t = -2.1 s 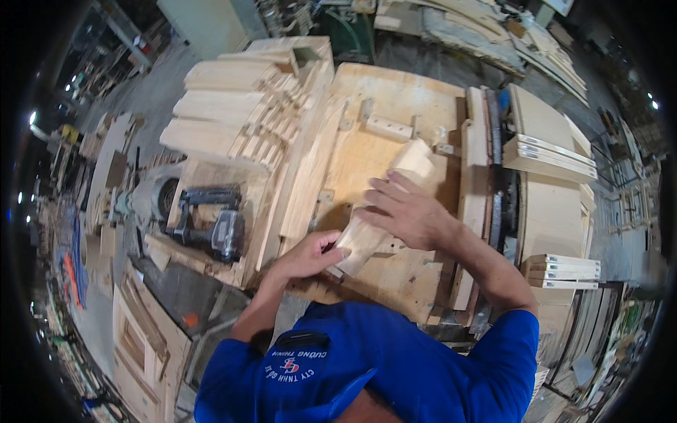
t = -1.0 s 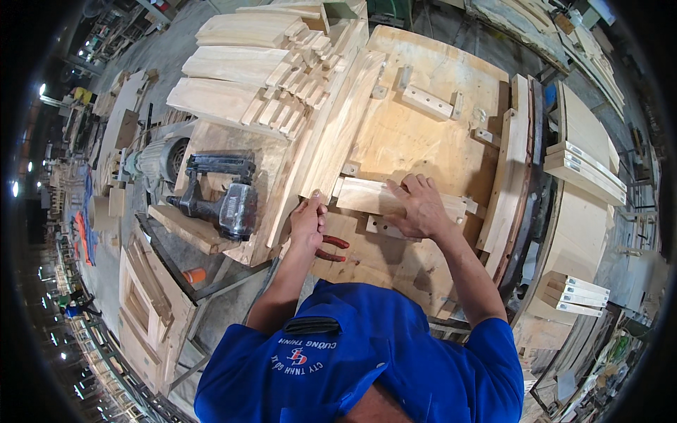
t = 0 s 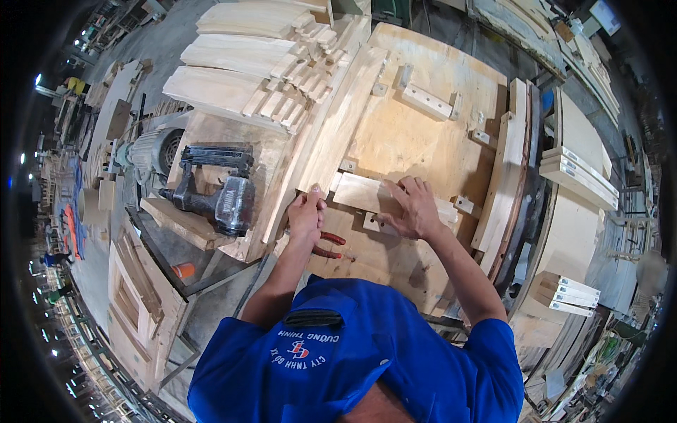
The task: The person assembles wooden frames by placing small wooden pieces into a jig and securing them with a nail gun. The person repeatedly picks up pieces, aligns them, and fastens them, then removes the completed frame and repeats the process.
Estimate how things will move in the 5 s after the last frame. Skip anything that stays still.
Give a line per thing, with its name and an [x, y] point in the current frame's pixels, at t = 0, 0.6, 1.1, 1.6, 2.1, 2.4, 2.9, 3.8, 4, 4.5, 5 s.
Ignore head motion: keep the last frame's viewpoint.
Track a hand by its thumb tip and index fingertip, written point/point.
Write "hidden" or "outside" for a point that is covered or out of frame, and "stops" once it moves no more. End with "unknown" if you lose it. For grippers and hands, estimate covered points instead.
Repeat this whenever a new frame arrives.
short wooden rail with tenons: [220, 93] [220, 93] [264, 134] [428, 143] [433, 83] [431, 82] [430, 82] [433, 88] stops
long wooden rail with mortises: [566, 307] [566, 307] [566, 307] [566, 307] [566, 307] [566, 307] [566, 307] [566, 307] [566, 307] [517, 267] [486, 171]
long wooden rail with mortises: [341, 121] [340, 127] [341, 111] [341, 111] [354, 104] [355, 101] [355, 102] [346, 119] stops
left hand: [317, 186]/[318, 198] [317, 199]/[321, 202] [286, 162]/[293, 151] [388, 156]/[395, 132] [355, 125]/[355, 99] [354, 123]/[355, 98] [352, 126]/[355, 99] [501, 236]/[512, 223] [541, 271]/[553, 261] [450, 260]/[464, 252] [484, 171]/[478, 176]
right hand: [381, 218]/[386, 183] [321, 163]/[333, 135] [316, 202]/[323, 181] [421, 159]/[432, 134] [428, 94]/[433, 75] [427, 92]/[430, 74] [425, 93]/[429, 76] [438, 245]/[434, 235] [433, 288]/[432, 275] [499, 260]/[499, 248] [468, 203]/[500, 198]

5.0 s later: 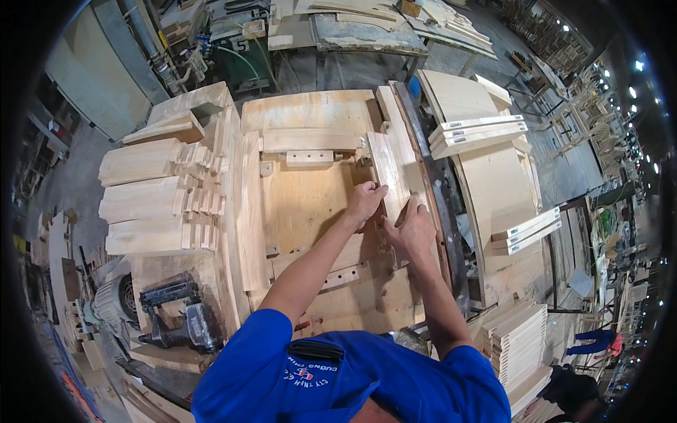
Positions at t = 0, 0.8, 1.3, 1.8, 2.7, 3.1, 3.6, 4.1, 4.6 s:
left hand: [387, 187]/[384, 194] [384, 185]/[384, 191] [382, 185]/[378, 194] [380, 183]/[378, 190] [380, 179]/[379, 187] [381, 180]/[379, 189] [381, 179]/[379, 184] [376, 174]/[374, 183] [386, 184]/[381, 188]
right hand: [387, 221]/[413, 200] [386, 230]/[396, 209] [386, 231]/[392, 213] [382, 224]/[385, 208] [375, 250]/[375, 261] [377, 252]/[378, 264] [376, 251]/[377, 261] [381, 249]/[379, 254] [341, 150]/[354, 147]

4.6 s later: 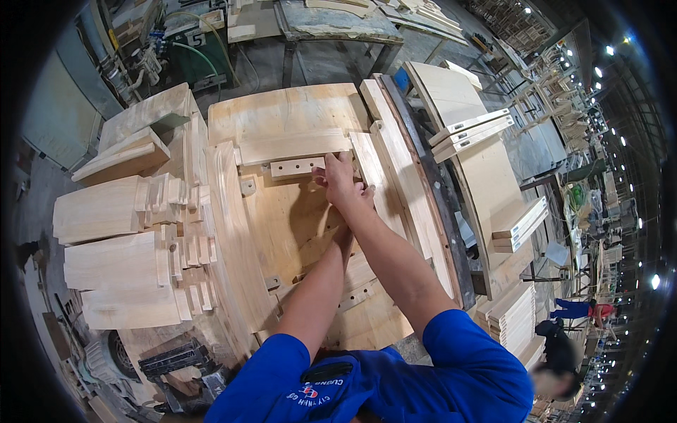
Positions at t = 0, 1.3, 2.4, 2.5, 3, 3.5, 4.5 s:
short wooden rail with tenons: [354, 272] [354, 272] [335, 292] [334, 292] [332, 295] hidden hidden
left hand: [375, 184]/[368, 188] [353, 194]/[351, 198] [358, 291]/[343, 248] stops
right hand: [325, 153]/[336, 147] [369, 324]/[369, 313] [377, 312]/[380, 310] stops

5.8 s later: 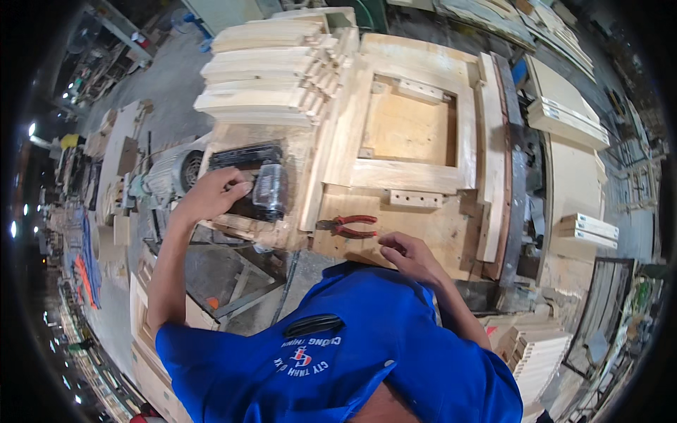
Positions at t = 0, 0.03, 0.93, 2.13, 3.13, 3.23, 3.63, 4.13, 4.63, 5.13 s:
black pneumatic nail gun: [249, 186] [247, 185] [420, 136] [488, 199] [494, 127] [480, 107] [486, 105] [455, 79] [401, 71] [402, 65]
left hand: [247, 186]/[242, 186] [248, 184]/[243, 185] [417, 105]/[425, 142] [470, 207]/[465, 207] [480, 135]/[473, 138] [466, 116]/[461, 120] [473, 114]/[472, 122] [440, 91]/[438, 97] [390, 84]/[389, 90] [390, 78]/[392, 83]
right hand: [382, 251]/[380, 242] [383, 250]/[381, 241] [443, 173]/[458, 138] [497, 170]/[485, 177] [504, 96]/[490, 106] [485, 77]/[474, 87] [489, 76]/[476, 88] [457, 52]/[446, 64] [396, 40]/[389, 53] [396, 36]/[390, 49]

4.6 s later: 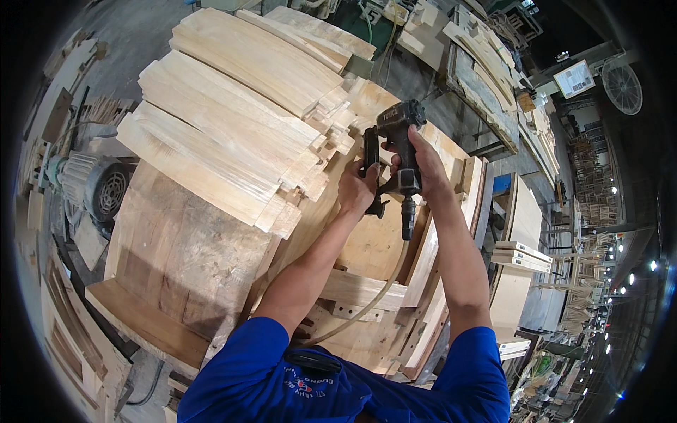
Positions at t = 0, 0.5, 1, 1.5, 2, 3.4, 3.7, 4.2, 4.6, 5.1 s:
rectangular wooden frame: [360, 220] [360, 220] [360, 220] [360, 220] [360, 220] [360, 220] [360, 220] [360, 220] [365, 210] [383, 206]
black pneumatic nail gun: [394, 153] [400, 152] [394, 152] [395, 155] [390, 266] [380, 278] [180, 302] [165, 249] [162, 253] [160, 266]
left hand: [374, 164]/[368, 166] [381, 164]/[378, 165] [377, 165]/[373, 166] [381, 168]/[377, 169] [367, 280]/[358, 276] [329, 318]/[299, 267] [126, 302]/[106, 233] [131, 249]/[140, 209] [120, 245]/[123, 207] outside/[179, 407]
right hand: [413, 126]/[394, 133] [419, 126]/[400, 132] [411, 124]/[393, 130] [412, 130]/[398, 135] [402, 261]/[387, 251] [418, 331]/[395, 275] [195, 342]/[188, 292] [329, 316]/[318, 289] [418, 266]/[434, 259] [462, 248]/[450, 239]

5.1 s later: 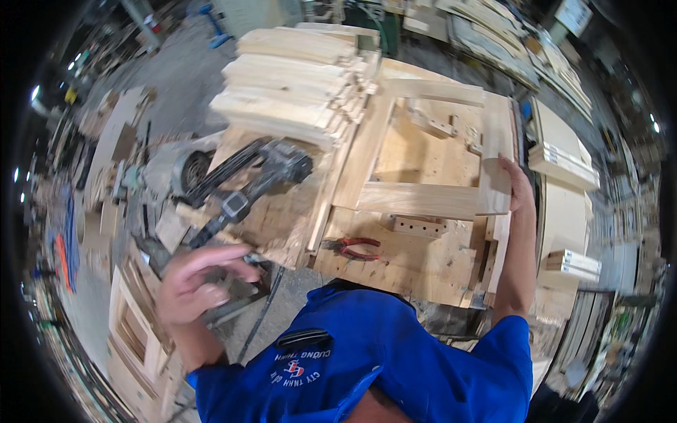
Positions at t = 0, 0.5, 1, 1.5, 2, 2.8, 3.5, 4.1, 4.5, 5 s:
rectangular wooden frame: [428, 146] [504, 177] [383, 14] [112, 282] [124, 316] [136, 325] hidden hidden hidden hidden
long wooden rail with mortises: hidden hidden hidden hidden hidden hidden [587, 212] [600, 233] [594, 209] [575, 229]
left hand: [223, 299]/[242, 248] [375, 312]/[378, 303] [344, 350]/[339, 328] [240, 381]/[233, 375] [241, 411]/[240, 410] [223, 371]/[222, 366] [383, 324]/[384, 319] [553, 189]/[544, 168] [545, 164]/[538, 154] [495, 195]/[497, 192]
right hand: [500, 156]/[489, 154] [578, 243]/[574, 224] [588, 271]/[570, 213] [130, 335]/[127, 321] [127, 342]/[127, 334] [233, 352]/[236, 348] [403, 338]/[398, 335] [418, 369]/[415, 365] [419, 331]/[414, 328] [493, 278]/[482, 271]

